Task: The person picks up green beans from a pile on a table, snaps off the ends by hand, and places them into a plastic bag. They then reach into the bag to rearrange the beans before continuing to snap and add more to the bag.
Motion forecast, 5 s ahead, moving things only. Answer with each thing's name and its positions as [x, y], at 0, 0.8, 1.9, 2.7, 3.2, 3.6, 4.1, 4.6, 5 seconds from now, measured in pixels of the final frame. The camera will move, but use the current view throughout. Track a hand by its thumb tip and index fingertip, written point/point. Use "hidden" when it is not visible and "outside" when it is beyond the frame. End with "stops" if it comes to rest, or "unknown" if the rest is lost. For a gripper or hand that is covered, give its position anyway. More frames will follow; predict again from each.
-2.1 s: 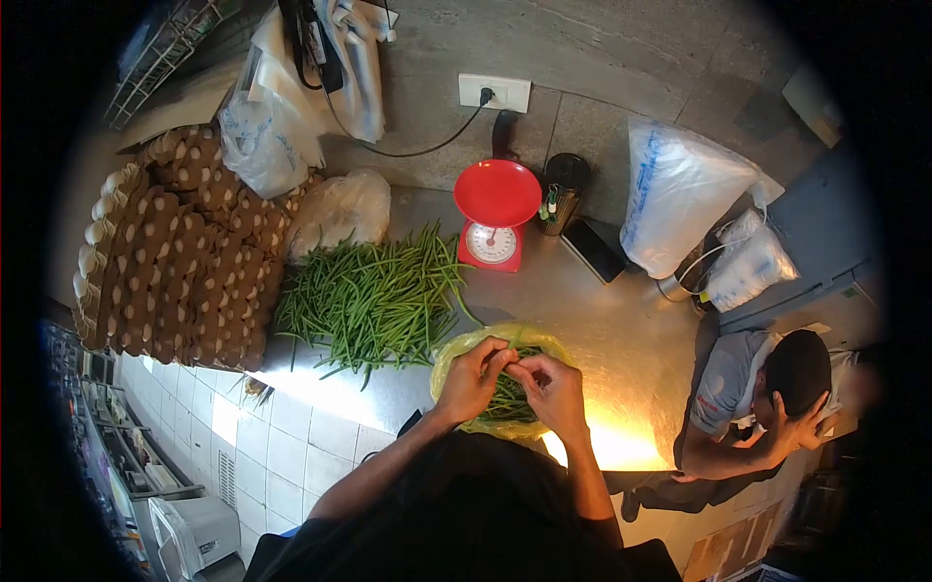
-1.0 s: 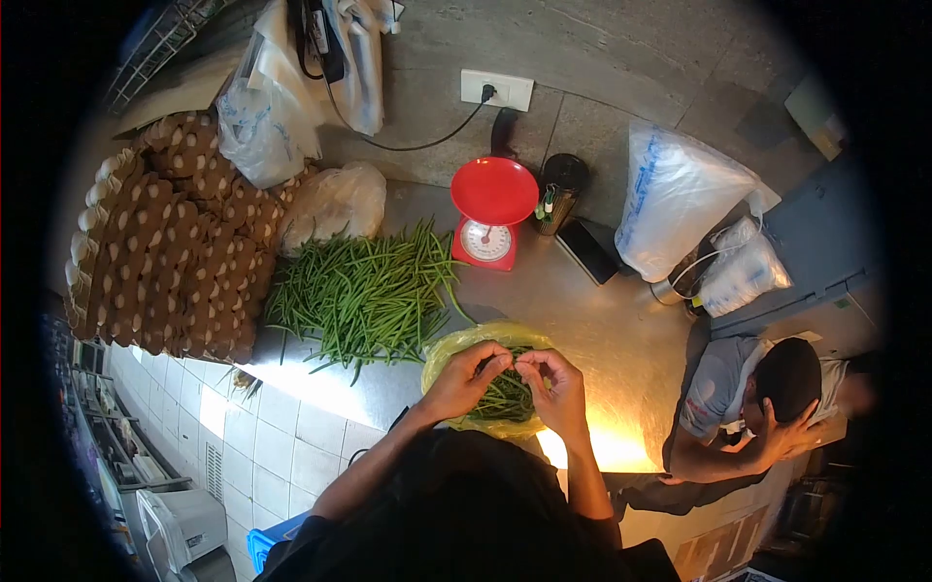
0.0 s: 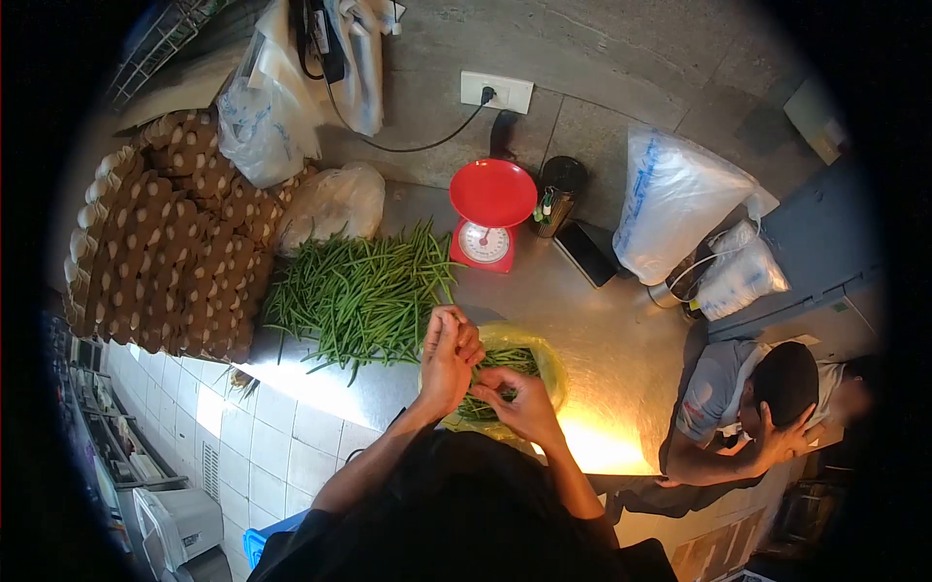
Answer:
small bunch of green beans: hidden hidden [507, 383] [517, 356] [518, 360] [517, 371] [518, 383] [516, 369] [518, 367]
left hand: [441, 312]/[460, 322] [453, 313]/[466, 335] [501, 375]/[505, 365] [501, 368]/[505, 374] [506, 370]/[509, 369] [507, 377]/[506, 382] [517, 386]/[511, 402] [511, 367]/[510, 378] [512, 373]/[507, 379]
right hand: [476, 391]/[479, 375] [481, 398]/[483, 397] [507, 389]/[509, 382] [533, 365]/[536, 345] [542, 363]/[542, 355] [536, 367]/[537, 365] [529, 380]/[527, 373] [538, 360]/[538, 355] [535, 362]/[536, 357]

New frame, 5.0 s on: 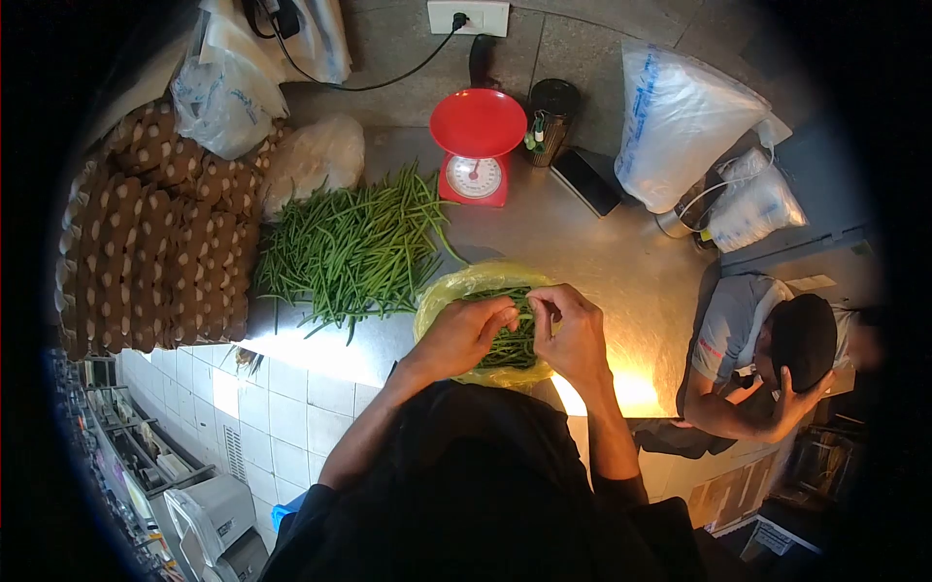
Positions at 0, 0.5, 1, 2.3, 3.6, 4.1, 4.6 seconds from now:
small bunch of green beans: [517, 308] [470, 271] [470, 265] [446, 277] [446, 269] hidden hidden
left hand: [511, 316]/[507, 323] [472, 263]/[489, 277] [461, 252]/[477, 256] [411, 252]/[424, 256] [415, 233]/[435, 245] [424, 243]/[398, 208] [469, 306]/[458, 293]
right hand: [536, 301]/[537, 296] [529, 302]/[530, 298] [496, 312]/[506, 300] [489, 315]/[486, 308] [481, 331]/[480, 322] [513, 308]/[509, 284] [517, 313]/[514, 305]

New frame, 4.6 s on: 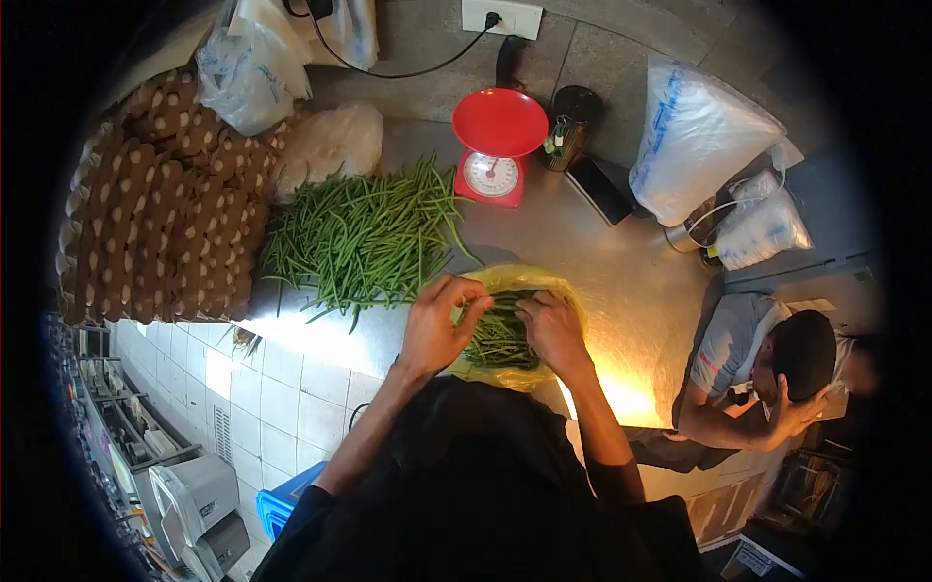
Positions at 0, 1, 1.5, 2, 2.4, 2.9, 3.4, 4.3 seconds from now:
green bean: hidden [529, 307] [530, 327] [475, 265] [479, 259] [519, 303] hidden hidden
left hand: [482, 300]/[473, 287] [516, 312]/[519, 301] [532, 331]/[532, 325] [474, 236]/[483, 264] [446, 223]/[474, 240] [525, 299]/[524, 295] [506, 300]/[511, 288] [516, 303]/[522, 297]
right hand: [526, 312]/[524, 304] [549, 317]/[551, 307] [542, 337]/[538, 335] [545, 343]/[544, 328] [517, 316]/[520, 302] [514, 316]/[516, 298] [517, 321]/[518, 315] [555, 327]/[549, 321]

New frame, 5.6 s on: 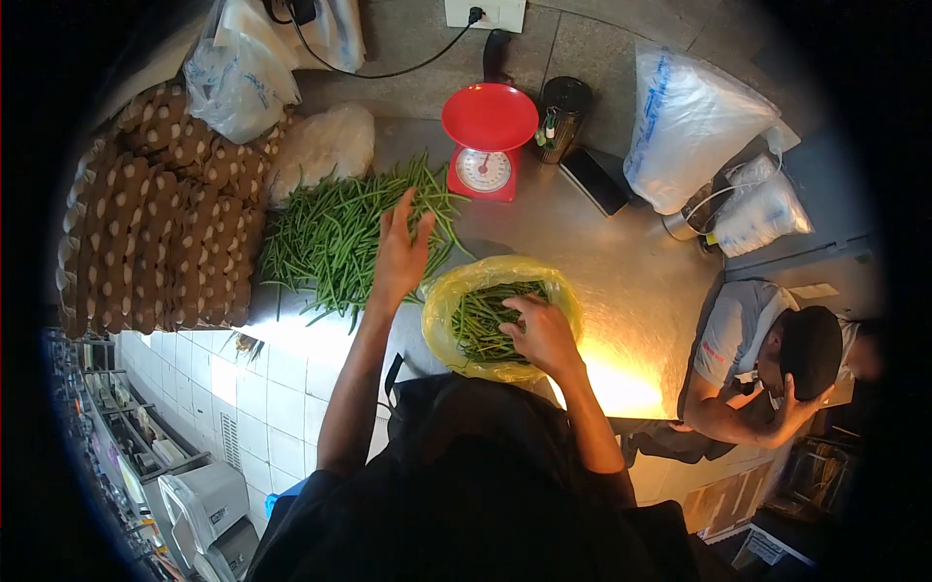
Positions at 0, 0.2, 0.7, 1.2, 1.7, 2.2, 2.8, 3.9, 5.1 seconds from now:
green bean: hidden hidden [522, 305] [518, 298] [458, 259] [478, 285] hidden hidden hidden
left hand: [421, 210]/[412, 193] [433, 237]/[424, 221] [508, 307]/[513, 300] [506, 297]/[511, 290] [438, 239]/[456, 246] [462, 253]/[474, 258] [413, 243]/[405, 228] [463, 287]/[465, 270] [390, 310]/[384, 329]
right hand: [504, 328]/[505, 308] [497, 327]/[504, 314] [538, 314]/[539, 303] [536, 301]/[536, 297] [495, 324]/[497, 306] [493, 340]/[490, 331] [499, 327]/[501, 308] [502, 353]/[507, 350] [511, 328]/[511, 323]

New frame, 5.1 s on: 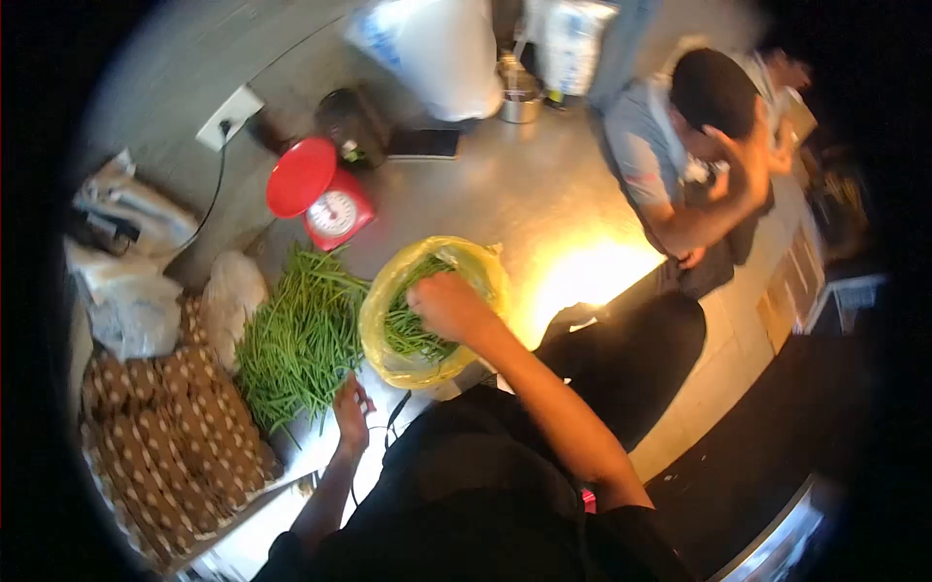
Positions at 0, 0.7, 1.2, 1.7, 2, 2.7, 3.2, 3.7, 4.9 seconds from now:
green bean: hidden [395, 286] [403, 279] [340, 278] [347, 285] hidden hidden hidden hidden
left hand: [348, 374]/[357, 391] [377, 298]/[372, 277] [407, 292]/[411, 288] [331, 270]/[348, 268] [318, 272]/[336, 270] [357, 273]/[365, 277] [341, 292]/[343, 281] [402, 306]/[407, 297] [400, 305]/[405, 302]
right hand: [430, 310]/[426, 307] [418, 278]/[412, 273] [412, 275]/[409, 266] [407, 308]/[409, 296] [386, 315]/[389, 301] [437, 334]/[427, 332] [419, 324]/[421, 316] [439, 315]/[432, 309] [416, 302]/[418, 303]

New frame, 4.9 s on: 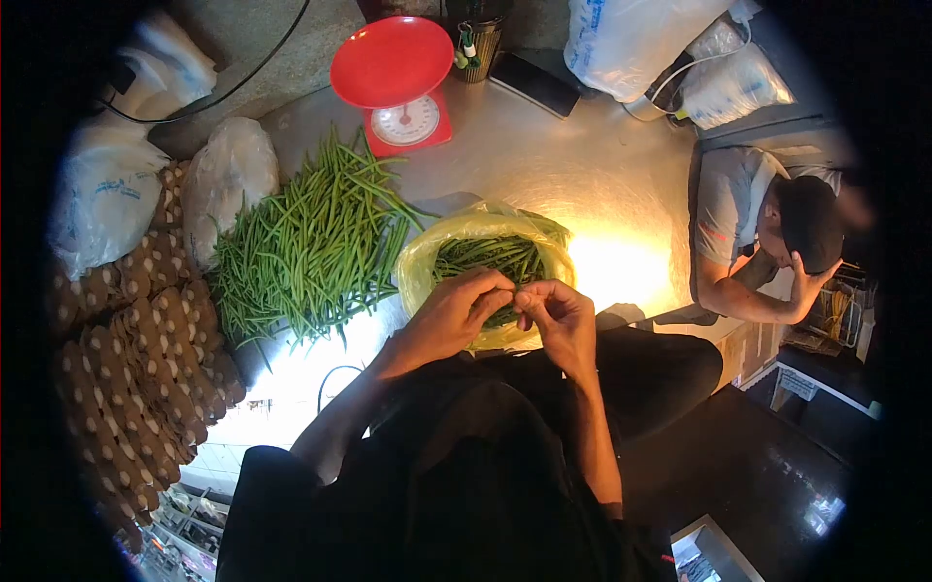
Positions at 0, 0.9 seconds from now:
green bean: [508, 292] [467, 258]
left hand: [506, 296]/[507, 290] [443, 224]/[463, 235]
right hand: [520, 295]/[518, 293] [490, 299]/[492, 290]

